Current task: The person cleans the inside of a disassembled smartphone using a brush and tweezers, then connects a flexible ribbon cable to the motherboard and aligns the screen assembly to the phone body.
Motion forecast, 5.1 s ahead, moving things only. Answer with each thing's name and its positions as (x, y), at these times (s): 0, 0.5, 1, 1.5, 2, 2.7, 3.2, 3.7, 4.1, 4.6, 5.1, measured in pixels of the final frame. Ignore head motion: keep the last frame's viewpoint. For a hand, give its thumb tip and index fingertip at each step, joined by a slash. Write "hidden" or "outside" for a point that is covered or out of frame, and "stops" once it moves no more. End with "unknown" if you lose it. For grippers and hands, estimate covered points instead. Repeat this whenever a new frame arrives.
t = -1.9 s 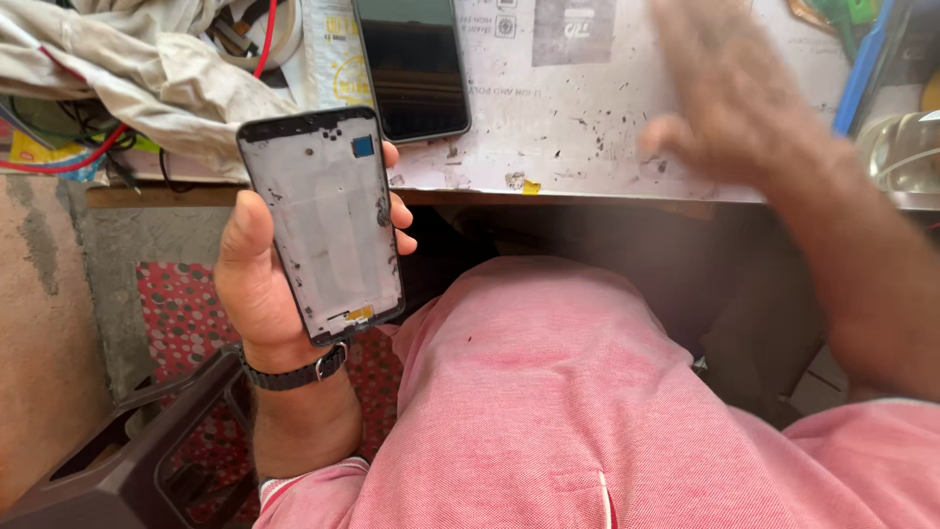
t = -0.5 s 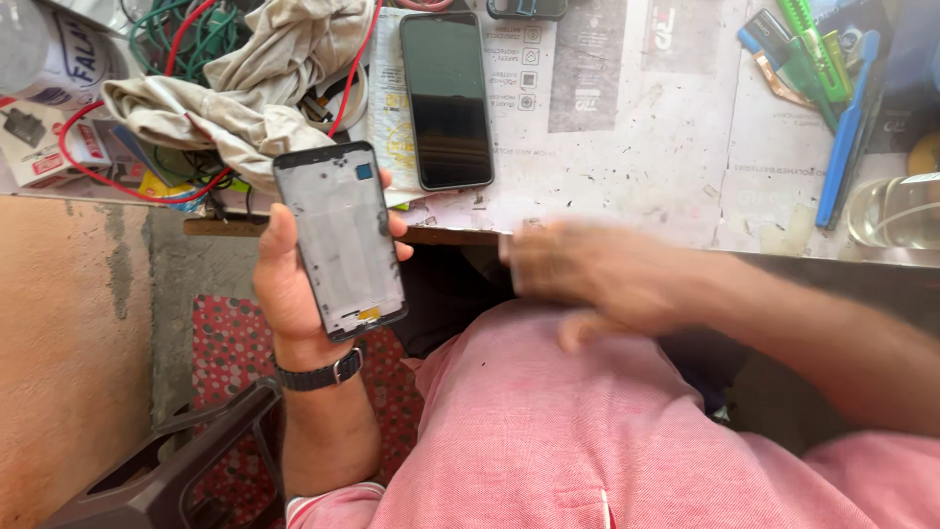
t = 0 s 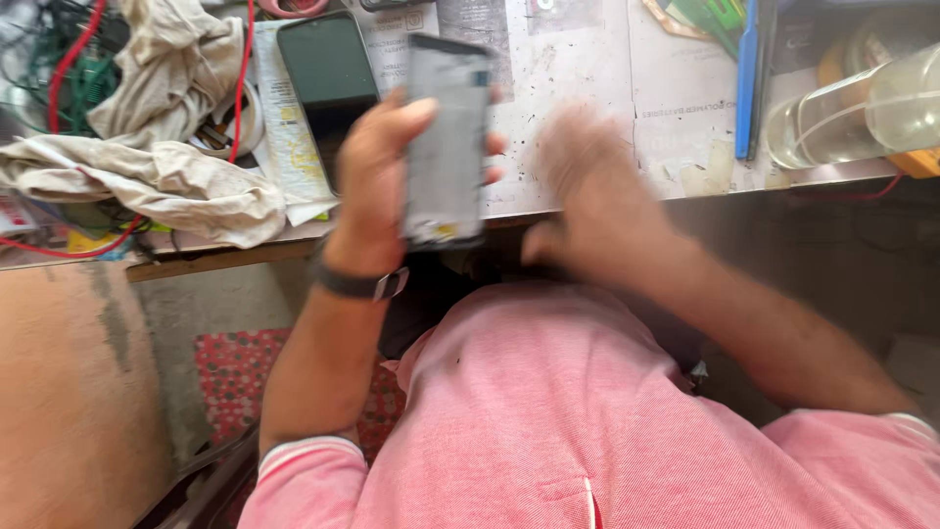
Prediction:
disassembled phone body: (445, 144) (549, 153) (586, 110) stops
black smartphone in printed case: (329, 91) (329, 91) (329, 91) (329, 91) (329, 91) (385, 131) (476, 140) (459, 215) (485, 265) (375, 250) hidden
wooden drawer: (301, 253) (301, 253) (301, 253) (301, 253) (301, 253) (301, 253) (301, 253) (353, 243) (346, 281) (377, 312) (379, 332)
white bubble-wrap sleeve: (286, 132) (286, 132) (286, 132) (286, 132) (286, 132) (286, 132) (286, 132) (286, 132) (286, 132) (286, 132) (321, 122)
left hand: (414, 105)/(462, 80) (522, 119)/(543, 105) (516, 114)/(488, 87) (617, 297)/(622, 233) (352, 180)/(336, 139) (272, 194)/(406, 66) (411, 264)/(395, 249) (389, 248)/(394, 241) (397, 268)/(413, 277) (416, 320)/(403, 315) (383, 120)/(314, 96)
right hand: (526, 272)/(518, 179) (776, 238)/(630, 205) (786, 256)/(571, 236) (683, 231)/(537, 239) (373, 125)/(381, 29) (426, 206)/(436, 71) (546, 155)/(457, 144) (545, 240)/(471, 234) (551, 331)/(501, 259) (415, 274)/(367, 200) (484, 296)/(496, 280)

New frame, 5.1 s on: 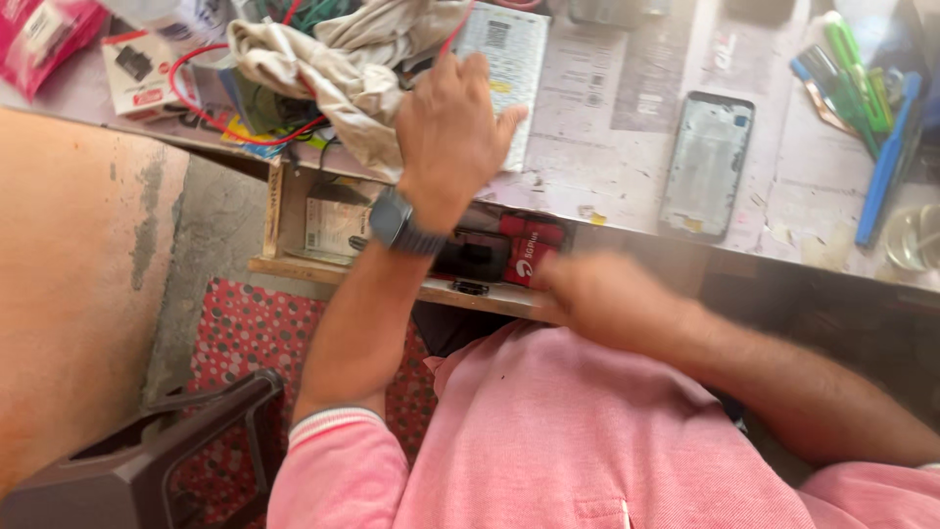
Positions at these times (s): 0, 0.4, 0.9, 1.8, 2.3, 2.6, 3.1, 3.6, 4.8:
wooden drawer: (455, 291) (454, 269) (478, 223) (502, 234) stops
white bubble-wrap sleeve: (511, 81) (525, 65) (518, 86) (602, 53) (594, 27) (557, 11) outside (521, 75) (568, 55)
replacement screen with green backing: hidden hidden hidden hidden (620, 136) (615, 119) (596, 103) (746, 122) (626, 107)
black MaxHD protective film: hidden hidden hidden hidden hidden (725, 95) (674, 83) (796, 111) (703, 92)
left hand: (522, 113)/(478, 69) (528, 107)/(471, 56) (517, 105)/(464, 39) (557, 18)/outside (588, 38)/outside (531, 5)/outside outside (514, 66)/(513, 28) (600, 128)/(610, 59)
right hand: (544, 301)/(556, 292) (464, 281)/(461, 271) (490, 261)/(490, 254) (630, 100)/(593, 90) (652, 96)/(597, 87) (627, 110)/(598, 97) (644, 134)/(629, 121) (811, 151)/(795, 131) (697, 94)/(680, 73)

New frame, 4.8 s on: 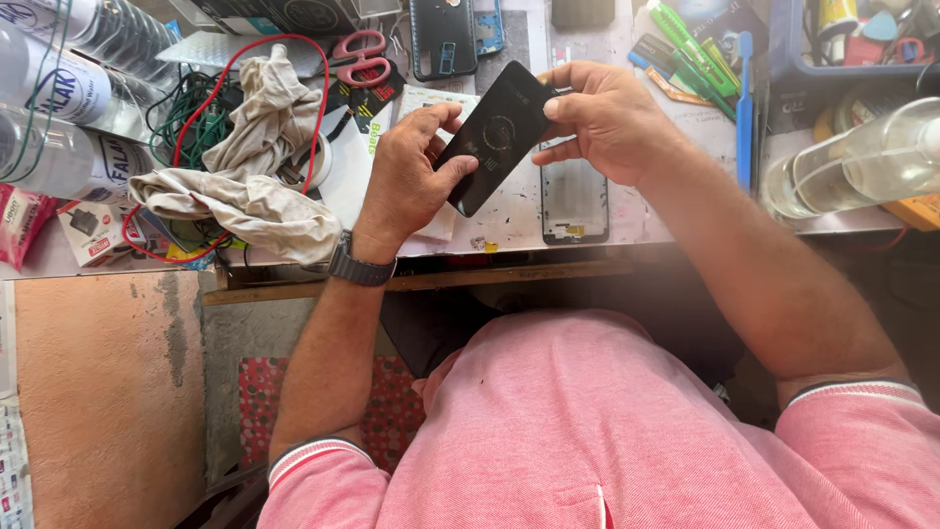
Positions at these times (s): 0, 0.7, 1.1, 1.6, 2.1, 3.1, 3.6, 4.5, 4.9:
disassembled phone body: (574, 184) (574, 184) (574, 184) (574, 184) (574, 184) (574, 184) (561, 204) (556, 140) (546, 137)
replacement screen with green backing: (496, 138) (508, 115) (503, 118) (509, 108) (531, 135) (629, 114) (671, 189) (663, 169) (656, 164)
black MaxHD protective film: (496, 138) (470, 145) (453, 153) (383, 155) (388, 161) stops
left hand: (480, 165)/(462, 105) (488, 189)/(443, 118) (433, 155)/(424, 124) (367, 154)/(366, 133) (510, 159)/(502, 124) (540, 147)/(534, 108) (589, 230)/(512, 143) (480, 134)/(571, 135) (509, 139)/(534, 115)
right hand: (551, 105)/(533, 89) (509, 94)/(515, 80) (507, 72)/(506, 75) (536, 33)/(529, 44) (562, 49)/(554, 57) (648, 135)/(613, 89) (673, 235)/(660, 151) (708, 212)/(626, 149) (698, 198)/(619, 141)

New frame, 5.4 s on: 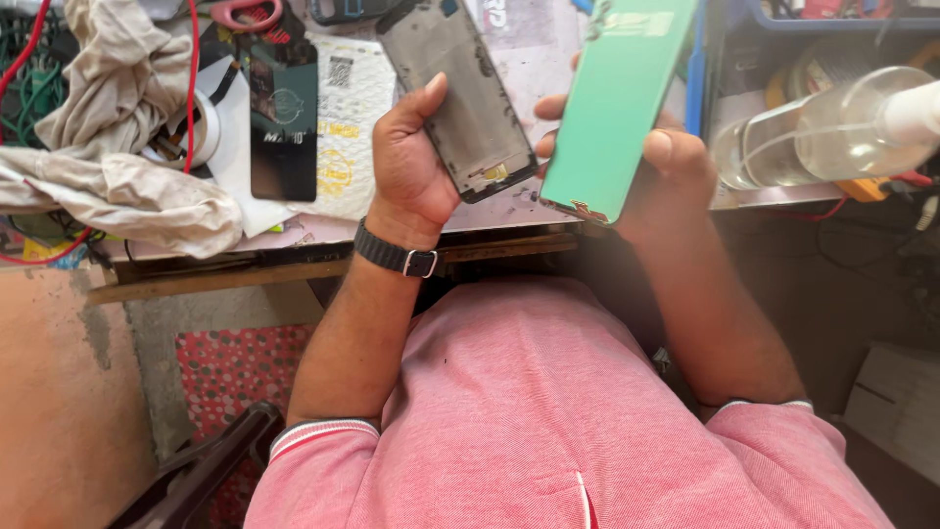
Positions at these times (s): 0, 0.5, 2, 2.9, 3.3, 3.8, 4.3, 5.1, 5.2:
disassembled phone body: (458, 97) (441, 125) (465, 126) (471, 124) (471, 124) (474, 123) (466, 120) stops
replacement screen with green backing: (617, 100) (584, 109) (553, 112) (546, 113) (544, 113) (544, 112) (537, 105) (523, 105) (524, 107)
left hand: (435, 79)/(481, 52) (387, 106)/(467, 75) (473, 180)/(479, 84) (480, 181)/(482, 85) (482, 186)/(483, 89) (486, 185)/(485, 89) (473, 179)/(474, 81) stops
right hand: (658, 143)/(581, 68) (556, 175)/(579, 80) (545, 186)/(561, 74) (539, 189)/(556, 71) (541, 183)/(555, 73) (537, 177)/(555, 71) (534, 176)/(551, 68) (526, 179)/(543, 76) (527, 177)/(544, 74)

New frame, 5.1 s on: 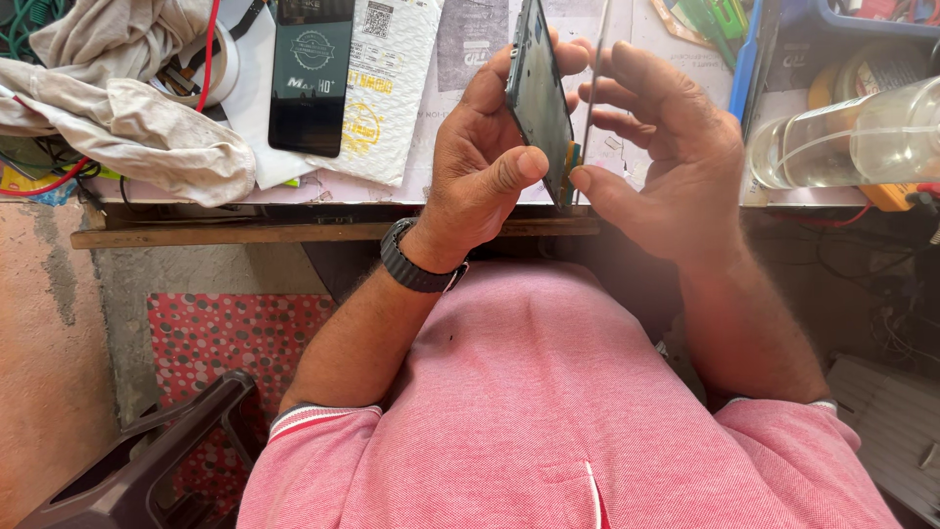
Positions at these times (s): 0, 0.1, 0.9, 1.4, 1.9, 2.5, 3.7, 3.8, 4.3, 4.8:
disassembled phone body: (539, 100) (540, 98) (544, 52) (564, 59) (562, 59) (591, 89) (642, 70) (642, 70) (574, 96) (553, 100)
replacement screen with green backing: (592, 91) (593, 93) (585, 56) (567, 48) (567, 60) hidden hidden hidden hidden hidden
left hand: (534, 166)/(542, 51) (534, 165)/(541, 50) (546, 117)/(569, 1) (542, 120)/outside (560, 69)/outside (541, 68)/(537, 19) outside outside (515, 146)/(514, 110) (511, 144)/(507, 111)
right hand: (578, 173)/(624, 61) (579, 171)/(626, 58) (572, 152)/(605, 32) (563, 158)/(583, 48) (564, 130)/(577, 40) (609, 121)/(638, 61) (477, 156)/(536, 107) (475, 156)/(529, 112) (576, 155)/(624, 101) (580, 143)/(583, 111)

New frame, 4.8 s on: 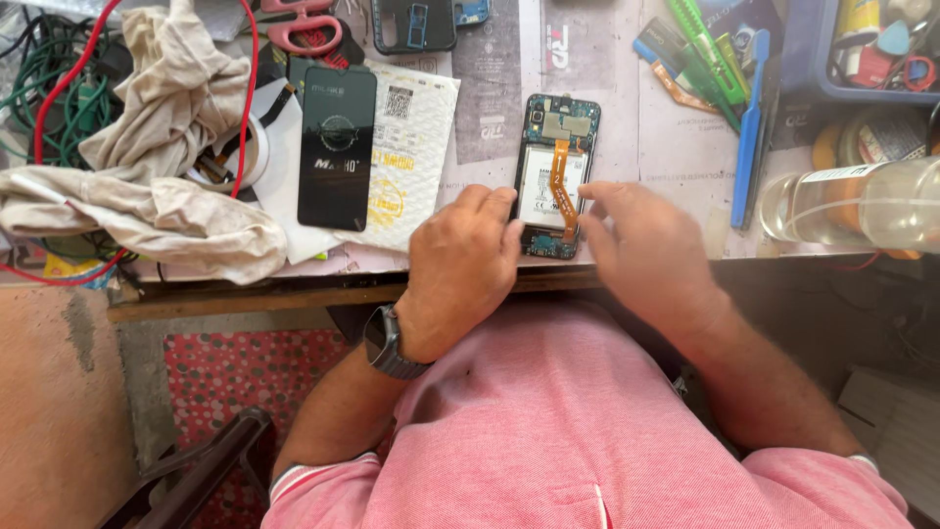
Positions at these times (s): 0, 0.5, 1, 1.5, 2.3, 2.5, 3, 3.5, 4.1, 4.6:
disassembled phone body: (555, 176) (555, 176) (555, 176) (555, 176) (555, 176) (555, 176) (555, 176) (555, 176) (548, 208) (504, 233)
loose orange ribbon cable: (680, 93) (680, 93) hidden hidden (680, 58) (678, 73) (673, 121) (607, 212) (580, 154) (519, 190)
left hand: (519, 224)/(513, 194) (501, 219)/(499, 198) (526, 279)/(525, 225) (501, 258)/(503, 219) (516, 221)/(516, 175) (528, 210)/(528, 162) (742, 60)/(751, 29) (631, 152)/(641, 149) (525, 283)/(502, 266) (465, 297)/(455, 301)
right hand: (584, 218)/(585, 191) (603, 135)/(601, 122) (590, 120)/(583, 89) (617, 139)/(612, 114) (682, 63)/(689, 59) (693, 62)/(696, 53) (719, 67)/(772, 57) (650, 227)/(622, 189) (597, 162)/(601, 157) (542, 208)/(542, 197)

